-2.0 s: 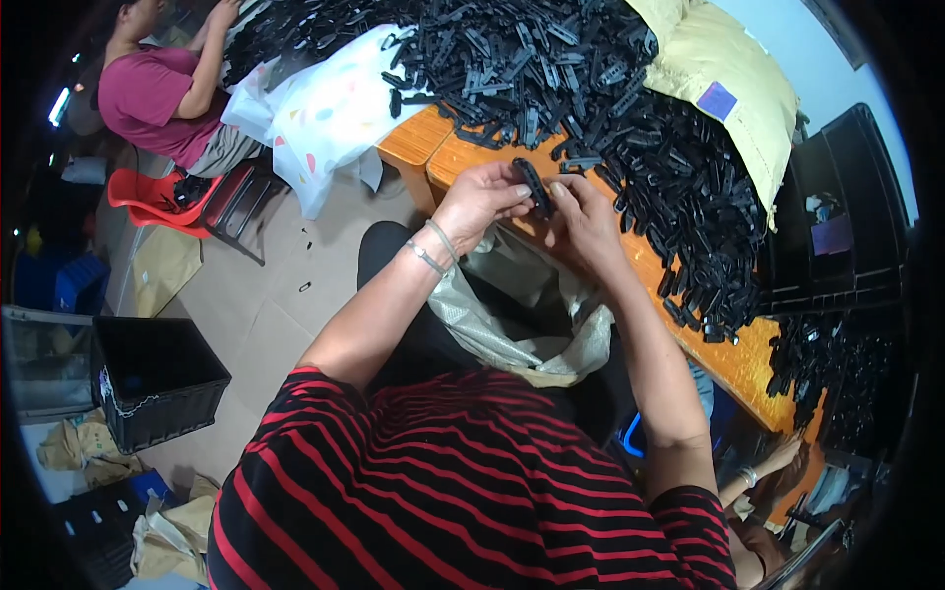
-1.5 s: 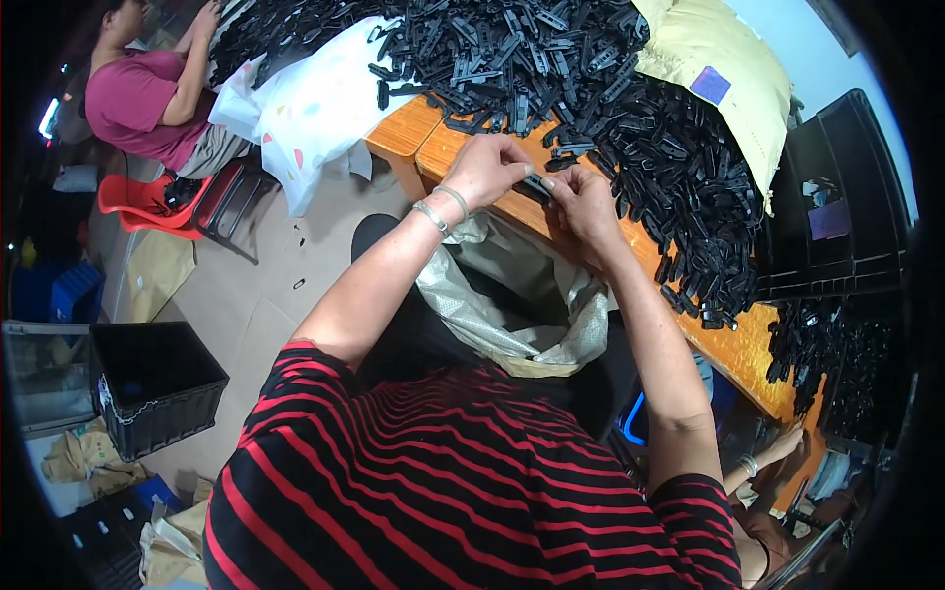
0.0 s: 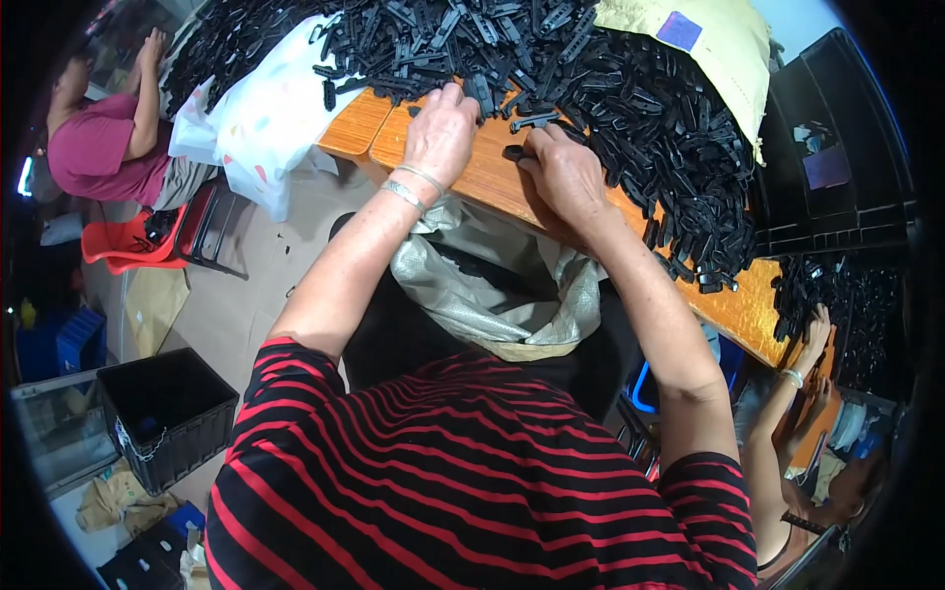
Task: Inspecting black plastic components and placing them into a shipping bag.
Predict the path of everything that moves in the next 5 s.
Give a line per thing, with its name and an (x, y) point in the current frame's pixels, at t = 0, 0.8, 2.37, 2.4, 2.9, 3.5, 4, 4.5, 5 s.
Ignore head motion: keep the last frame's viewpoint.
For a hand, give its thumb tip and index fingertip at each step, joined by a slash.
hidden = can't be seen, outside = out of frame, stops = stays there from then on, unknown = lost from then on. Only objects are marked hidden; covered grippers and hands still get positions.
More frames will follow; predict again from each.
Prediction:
black plastic strip: hidden (473, 114) (515, 158) (514, 158) (511, 163) hidden hidden hidden hidden
black plastic strip: hidden hidden (520, 141) (520, 141) (520, 141) (515, 145) (497, 145) (524, 139) (523, 161)
black plastic clip: hidden hidden (569, 132) (569, 132) (569, 132) (567, 129) (517, 164) (534, 152) (526, 166)
left hand: (471, 124)/(470, 116) (477, 150)/(484, 128) (504, 150)/(503, 140) (506, 151)/(502, 145) (504, 151)/(491, 148) (501, 147)/(504, 126) (494, 145)/(490, 139) (517, 143)/(517, 131) (512, 154)/(501, 151)
right hand: (526, 160)/(533, 150) (531, 172)/(536, 161) (528, 152)/(533, 163) (527, 155)/(532, 166) (522, 158)/(534, 170) (561, 160)/(573, 153) (524, 166)/(531, 161) (546, 137)/(548, 148) (534, 153)/(546, 168)

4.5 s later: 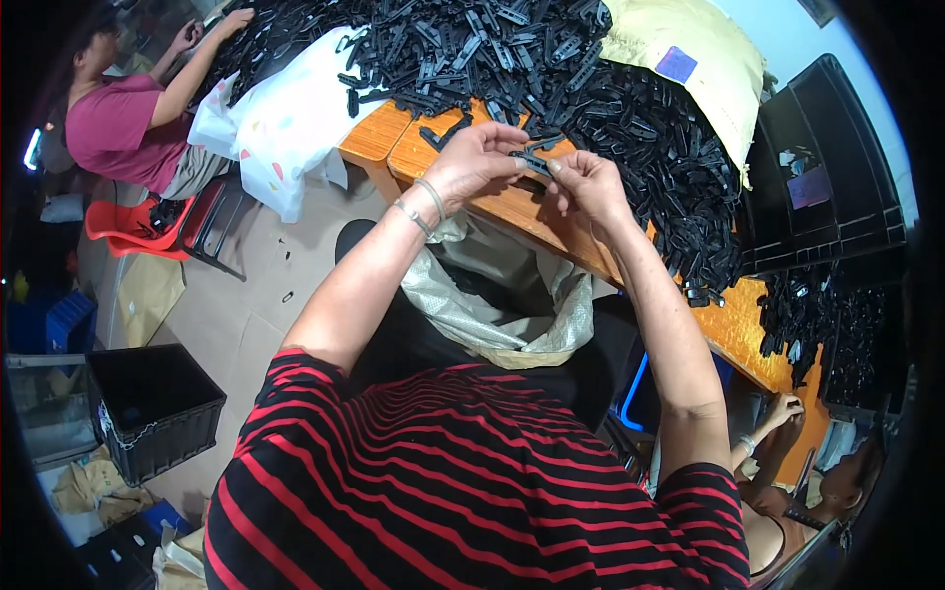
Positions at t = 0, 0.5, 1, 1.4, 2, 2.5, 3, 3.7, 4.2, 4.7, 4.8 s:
black plastic strip: (532, 159) (528, 181) (522, 217) hidden hidden hidden hidden hidden hidden hidden hidden
black plastic clip: (540, 171) (531, 185) (525, 221) hidden hidden hidden hidden hidden hidden hidden hidden
black plastic strip: (455, 131) (455, 131) (455, 131) (461, 126) (502, 150) (503, 164) (515, 163) (525, 185) (525, 181) hidden hidden
black plastic clip: hidden hidden hidden (600, 170) (544, 187) (522, 188) (532, 181) (528, 191) (527, 186) hidden hidden
black plastic strip: (431, 139) (431, 139) (431, 139) (437, 137) (446, 133) (449, 143) (449, 143) (449, 143) (449, 143) (449, 143) (453, 155)
left hand: (525, 162)/(526, 152) (518, 174)/(508, 170) (503, 202)/(492, 197) (459, 139)/(453, 122) (492, 154)/(490, 145) (505, 160)/(503, 157) (525, 169)/(520, 165) (516, 180)/(509, 182) (511, 175)/(499, 179) (452, 171)/(456, 155) (442, 156)/(458, 140)
right hand: (551, 159)/(553, 169) (539, 173)/(549, 188) (528, 216)/(541, 235) (605, 178)/(611, 169) (539, 188)/(547, 170) (531, 174)/(545, 186) (539, 180)/(544, 183) (539, 178)/(546, 184) (534, 177)/(546, 194) (579, 187)/(589, 186) (581, 181)/(580, 168)

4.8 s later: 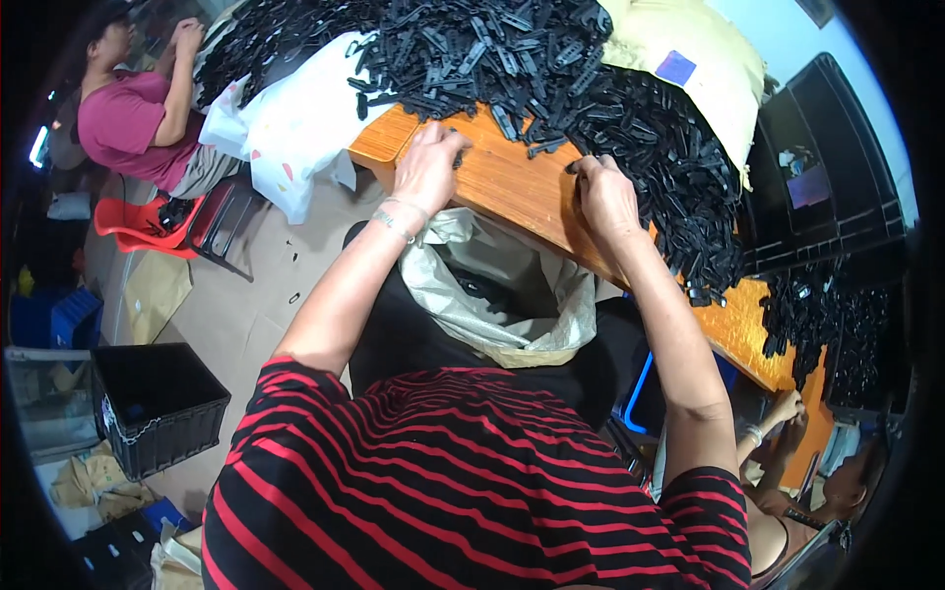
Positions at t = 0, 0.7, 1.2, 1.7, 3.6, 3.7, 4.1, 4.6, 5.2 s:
black plastic strip: (456, 156) (503, 173) (542, 170) (536, 185) (541, 186) (541, 188) (537, 186) hidden hidden
black plastic clip: (576, 168) (531, 193) (552, 184) (540, 192) (543, 194) (543, 196) (540, 191) hidden hidden
left hand: (446, 158)/(462, 142) (496, 173)/(497, 166) (537, 167)/(539, 157) (527, 175)/(520, 173) (534, 182)/(523, 181) (533, 182)/(522, 181) (531, 179)/(515, 179) (531, 148)/(528, 133) (500, 153)/(499, 143)
right hand: (582, 182)/(582, 169) (545, 201)/(552, 194) (562, 174)/(562, 185) (545, 184)/(555, 194) (550, 184)/(563, 195) (550, 184)/(563, 195) (542, 193)/(562, 209) (557, 164)/(560, 153) (536, 178)/(549, 177)

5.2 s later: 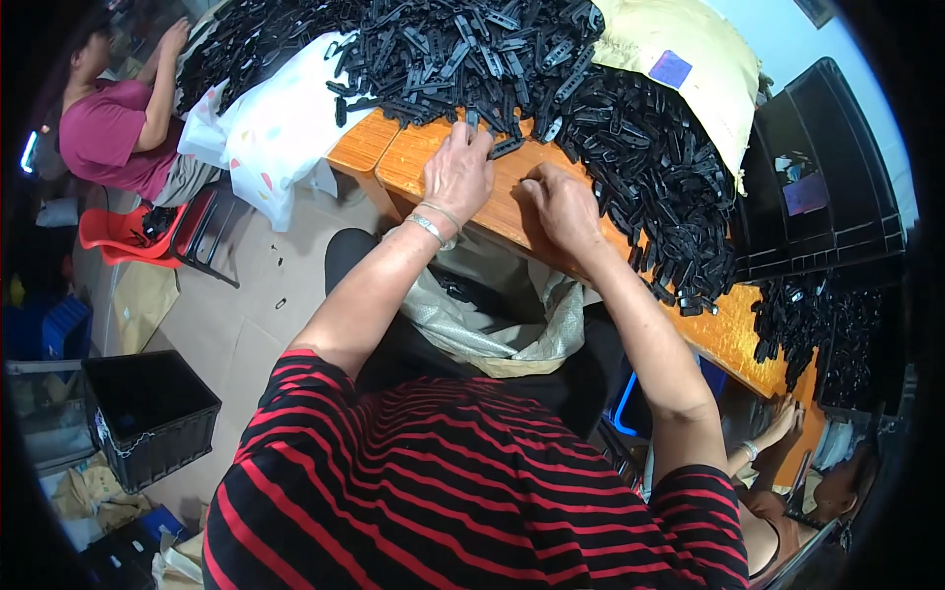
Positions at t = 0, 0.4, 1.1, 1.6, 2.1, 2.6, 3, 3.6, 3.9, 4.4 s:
black plastic strip: (505, 147) (495, 154) (536, 191) (534, 196) hidden hidden hidden hidden hidden hidden
black plastic strip: hidden hidden hidden hidden (485, 137) (500, 156) (516, 165) (531, 159) (545, 169) (551, 192)
black plastic clip: hidden hidden hidden hidden (571, 156) (548, 175) (513, 194) (512, 222) (512, 222) (522, 201)
left hand: (485, 160)/(485, 150) (477, 169)/(474, 156) (525, 182)/(519, 180) (522, 183)/(508, 181) (494, 156)/(483, 141) (485, 164)/(476, 159) (500, 173)/(491, 169) (524, 147)/(528, 135) (520, 170)/(523, 145) (512, 204)/(511, 187)
right hand: (523, 186)/(537, 184) (522, 184)/(539, 184) (547, 187)/(554, 197) (540, 192)/(555, 206) (563, 172)/(574, 173) (551, 182)/(565, 174) (519, 195)/(526, 174) (539, 158)/(543, 148) (558, 176)/(557, 174) (570, 201)/(573, 206)

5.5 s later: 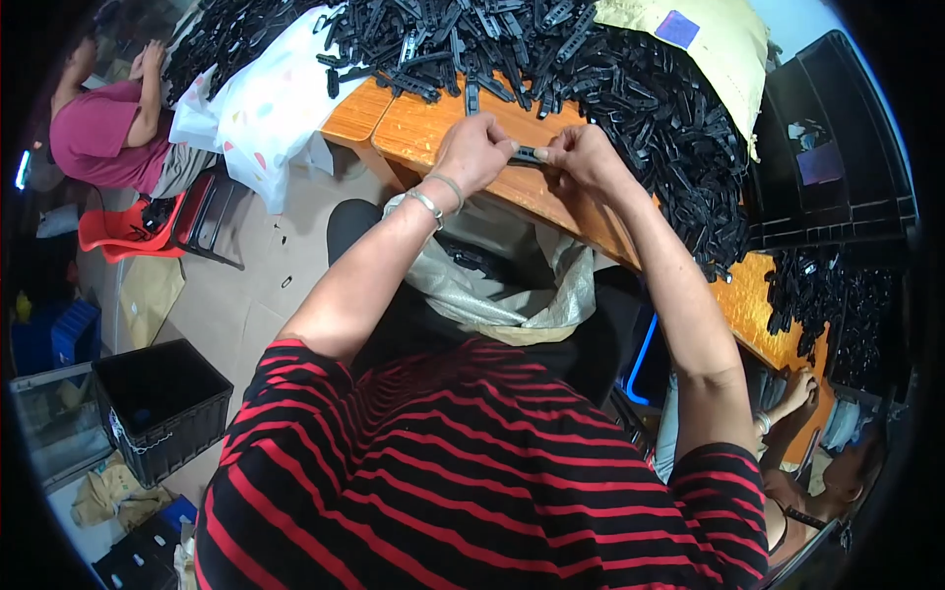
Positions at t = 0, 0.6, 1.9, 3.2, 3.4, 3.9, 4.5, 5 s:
white woven sack: (496, 271) (496, 271) (488, 266) (474, 258) (475, 251) (476, 251) (469, 244) (469, 244)
left hand: (512, 146)/(496, 146) (457, 206)/(451, 202) (325, 258)/(323, 257) unknown
right hand: (537, 156)/(552, 165) (532, 239)/(548, 235) (598, 278)/(608, 270) (573, 265)/(584, 262) (577, 256)/(587, 254) (573, 269)/(597, 260) (608, 220)/(616, 209) (598, 164)/(607, 158)

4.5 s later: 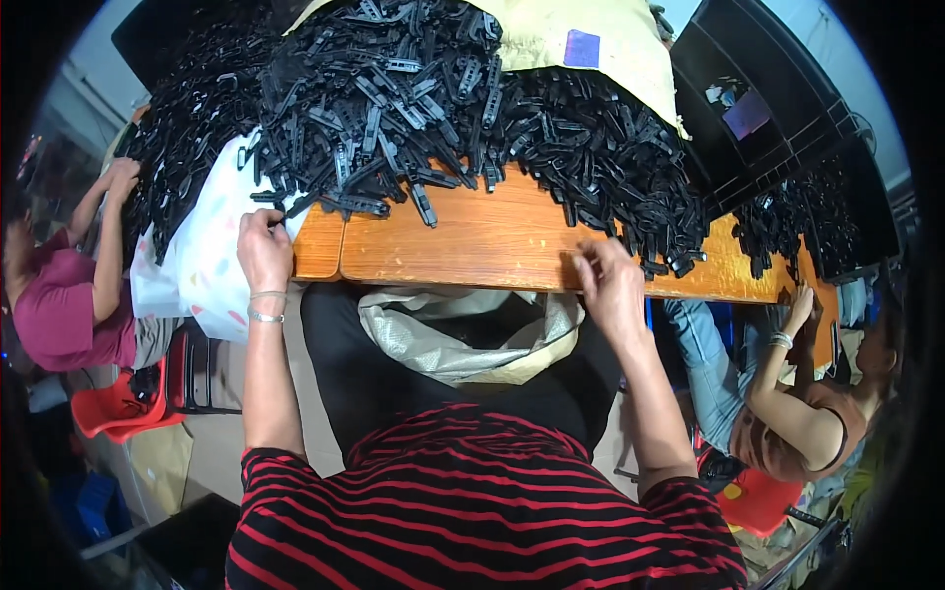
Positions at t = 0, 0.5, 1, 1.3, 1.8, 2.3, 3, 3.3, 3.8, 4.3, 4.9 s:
black plastic strip: hidden (376, 208) (430, 220) (458, 207) (473, 237) (469, 243) hidden hidden hidden hidden hidden
black plastic clip: hidden (550, 203) (460, 247) (470, 226) (475, 242) (473, 247) hidden hidden hidden hidden hidden
black plastic strip: hidden hidden hidden hidden hidden hidden (423, 213) (429, 220) (459, 198) (478, 239) (472, 234)
black plastic clip: hidden hidden hidden hidden hidden hidden (537, 210) (465, 250) (487, 228) (480, 246) (474, 241)
left hand: (275, 226)/(276, 216) (362, 226)/(361, 200) (423, 234)/(417, 205) (459, 224)/(445, 191) (459, 229)/(449, 229) (455, 240)/(441, 240) (412, 219)/(407, 206) (421, 229)/(416, 212) (481, 210)/(475, 212) (469, 229)/(459, 231) (462, 229)/(448, 231)
right hand: (582, 259)/(586, 246) (553, 209)/(559, 199) (474, 256)/(478, 242) (469, 234)/(468, 208) (479, 231)/(489, 235) (474, 239)/(496, 239) (548, 214)/(548, 202) (480, 248)/(480, 241) (490, 219)/(486, 211) (487, 232)/(497, 237) (477, 230)/(495, 237)

